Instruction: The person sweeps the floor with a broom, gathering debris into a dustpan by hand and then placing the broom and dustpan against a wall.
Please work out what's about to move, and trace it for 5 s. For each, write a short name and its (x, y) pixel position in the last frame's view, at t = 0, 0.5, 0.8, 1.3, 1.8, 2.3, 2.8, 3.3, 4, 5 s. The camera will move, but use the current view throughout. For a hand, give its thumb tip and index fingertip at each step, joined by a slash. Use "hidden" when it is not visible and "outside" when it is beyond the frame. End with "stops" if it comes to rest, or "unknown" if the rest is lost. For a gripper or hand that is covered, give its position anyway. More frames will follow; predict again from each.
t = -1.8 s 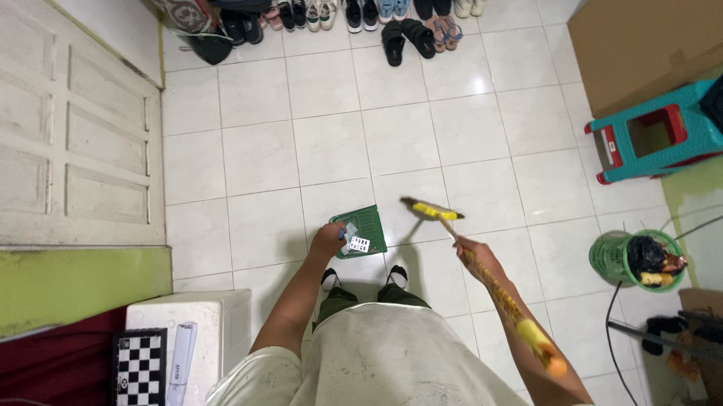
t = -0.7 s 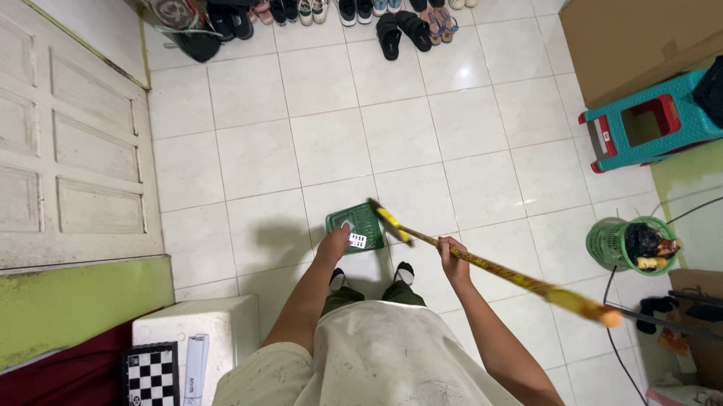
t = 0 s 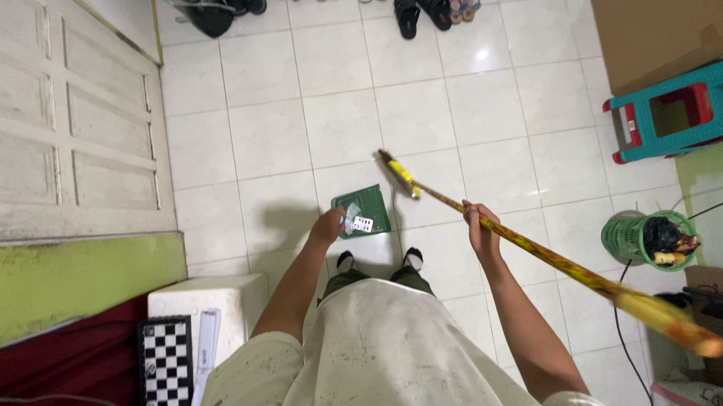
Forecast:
yellow broom with leopard-print handle: (508, 235) (467, 238) (455, 236) (442, 233) (459, 227) (462, 226) (426, 232) (396, 248) (424, 230) (435, 250)
green dustpan with blue handle: (359, 214) (339, 224) (333, 229) (340, 234) (347, 228) (331, 223) (302, 222) (294, 216) (287, 217) (301, 196)
left hand: (346, 224)/(344, 214) (331, 228)/(328, 218) (323, 237)/(321, 226) (326, 245)/(326, 236) (332, 238)/(330, 233) (318, 233)/(316, 227) (293, 228)/(290, 220) (284, 234)/(281, 224) (274, 234)/(272, 224) (275, 215)/(271, 207)
right hand: (472, 207)/(464, 216) (440, 211)/(436, 212) (433, 212)/(431, 211) (424, 220)/(426, 220) (436, 212)/(434, 214) (436, 212)/(434, 215) (408, 213)/(408, 217) (374, 225)/(375, 227) (389, 216)/(383, 226) (421, 233)/(410, 235)

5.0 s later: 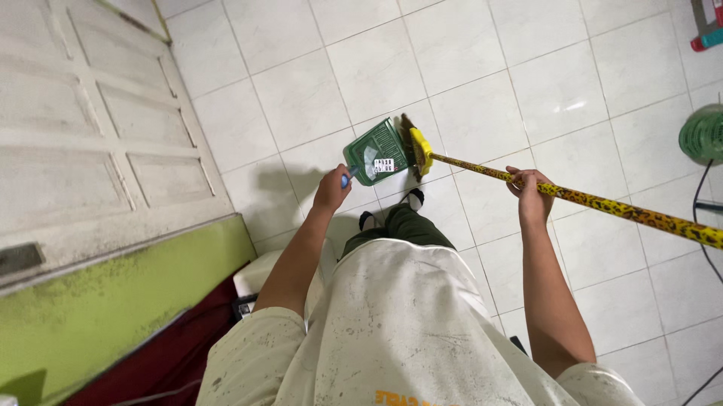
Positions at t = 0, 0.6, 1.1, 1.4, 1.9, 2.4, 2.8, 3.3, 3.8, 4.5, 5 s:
yellow broom with leopard-print handle: (548, 189) (605, 199) (615, 225) (606, 229) (587, 236) (602, 256) (613, 267) (663, 284) (694, 304) outside outside
green dustpan with blue handle: (374, 157) (427, 138) (447, 137) (446, 136) (454, 121) (476, 108) (532, 100) (609, 119) (648, 131) (692, 144) outside
left hand: (351, 182)/(346, 174) (394, 158)/(389, 152) (418, 149)/(409, 146) (414, 158)/(406, 167) (396, 161)/(389, 165) (409, 145)/(404, 150) (441, 145)/(436, 148) (496, 162)/(490, 160) (534, 168)/(525, 166) (579, 163)/(568, 160) (610, 144)/(600, 139)
right hand: (527, 174)/(514, 178) (588, 180)/(574, 182) (593, 197)/(581, 196) (586, 200)/(574, 199) (581, 212)/(568, 208) (605, 232)/(591, 226) (610, 238)/(598, 233) (657, 250)/(646, 246) (686, 264)/(672, 260) outside/(712, 250) outside

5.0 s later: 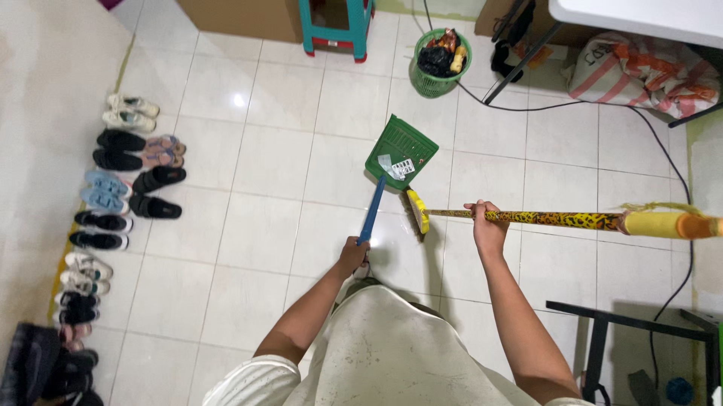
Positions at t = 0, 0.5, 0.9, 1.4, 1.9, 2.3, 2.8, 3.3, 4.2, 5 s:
yellow broom with leopard-print handle: (531, 218) (520, 192) (543, 161) (573, 108) (578, 88) (573, 76) (559, 43) (549, 32) (570, 1) outside
green dustpan with blue handle: (399, 157) (401, 136) (415, 124) (438, 94) (451, 75) (446, 58) (438, 16) outside outside outside
left hand: (369, 241)/(364, 239) (364, 221)/(358, 220) (380, 207)/(373, 205) (415, 184)/(405, 182) (433, 170)/(422, 170) (428, 156)/(418, 157) (413, 119)/(403, 118) (406, 98)/(396, 93) (433, 78)/(422, 66) (425, 69)/(414, 73)
right hand: (479, 200)/(471, 214) (472, 179)/(465, 195) (489, 154)/(482, 170) (520, 114)/(511, 128) (533, 94)/(525, 109) (530, 86)/(523, 102) (513, 52)/(506, 69) (504, 33)/(497, 51) (523, 10)/(517, 24) (523, 5)/(517, 19)

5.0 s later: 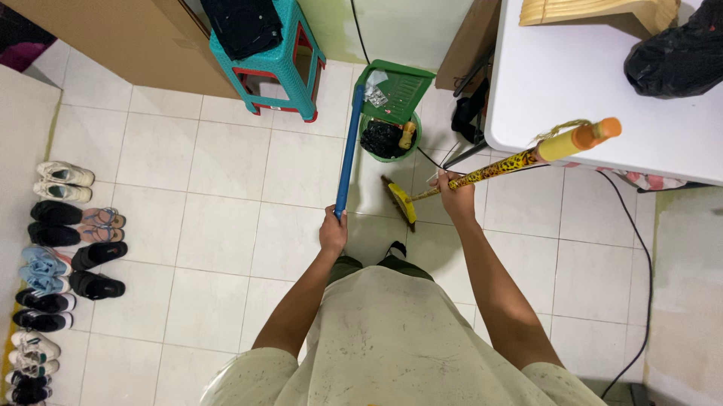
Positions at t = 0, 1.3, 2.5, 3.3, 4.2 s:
yellow broom with leopard-print handle: (486, 174) (473, 164) (447, 136) (452, 142) (455, 149)
left hand: (344, 211)/(335, 210) (342, 226)/(330, 216) (370, 176)/(362, 189) (378, 182)/(370, 194) (375, 199)/(368, 209)
right hand: (440, 172)/(435, 184) (427, 164)/(425, 178) (413, 152)/(414, 165) (422, 153)/(421, 168) (424, 156)/(420, 171)

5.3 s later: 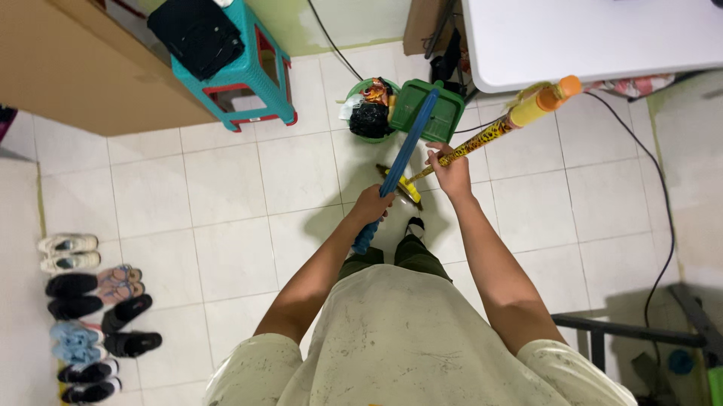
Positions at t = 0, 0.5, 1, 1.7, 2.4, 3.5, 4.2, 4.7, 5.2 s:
yellow broom with leopard-print handle: (472, 144) (501, 168) (517, 160) (462, 145) (386, 144) (338, 54) (328, 27) (299, 14) (280, 16)
green dustpan with blue handle: (425, 114) (448, 138) (456, 146) (398, 165) (331, 166) (311, 110) (303, 76) (276, 67) (257, 51)
left hand: (393, 195)/(389, 198) (406, 204)/(402, 205) (425, 208)/(421, 212) (389, 197)/(401, 206) (342, 206)/(347, 181) (303, 106)/(299, 81) (298, 59)/(287, 47) (270, 42)/(261, 28) (256, 36)/(248, 23)
right hand: (430, 153)/(428, 145) (456, 167)/(454, 163) (470, 166)/(469, 161) (416, 167)/(418, 164) (346, 171)/(351, 171) (316, 97)/(328, 96) (308, 59)/(317, 65) (281, 42)/(289, 53) (263, 49)/(269, 54)

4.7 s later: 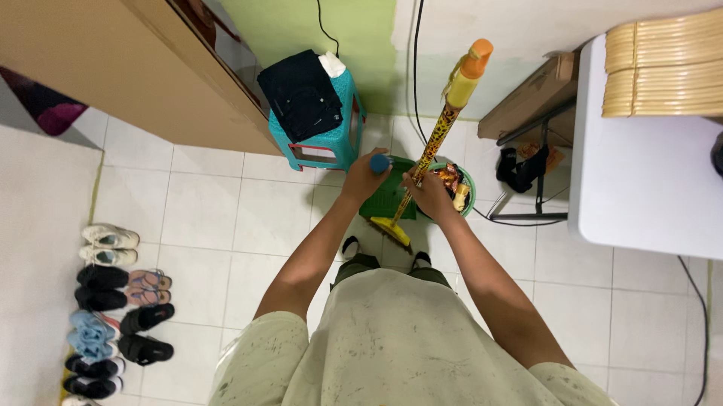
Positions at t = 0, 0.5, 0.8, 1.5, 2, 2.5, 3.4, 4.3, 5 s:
yellow broom with leopard-print handle: (429, 153) (411, 153) (409, 146) (421, 114) (429, 64) (433, 32) (435, 10) outside outside
green dustpan with blue handle: (389, 189) (374, 169) (372, 150) (381, 117) (398, 104) stops
left hand: (391, 166)/(385, 151) (378, 156)/(374, 143) (376, 147)/(372, 133) (380, 111)/(376, 96) (402, 92)/(400, 71) (407, 74)/(403, 56) (408, 74)/(407, 57) (402, 76)/(399, 63) (405, 77)/(397, 65)
right hand: (404, 174)/(407, 182) (385, 177)/(389, 181) (378, 168)/(380, 169) (394, 130)/(396, 128) (408, 89)/(412, 83) (415, 66)/(418, 58) (420, 45)/(428, 32) (422, 33)/(426, 23) (428, 25)/(431, 12)

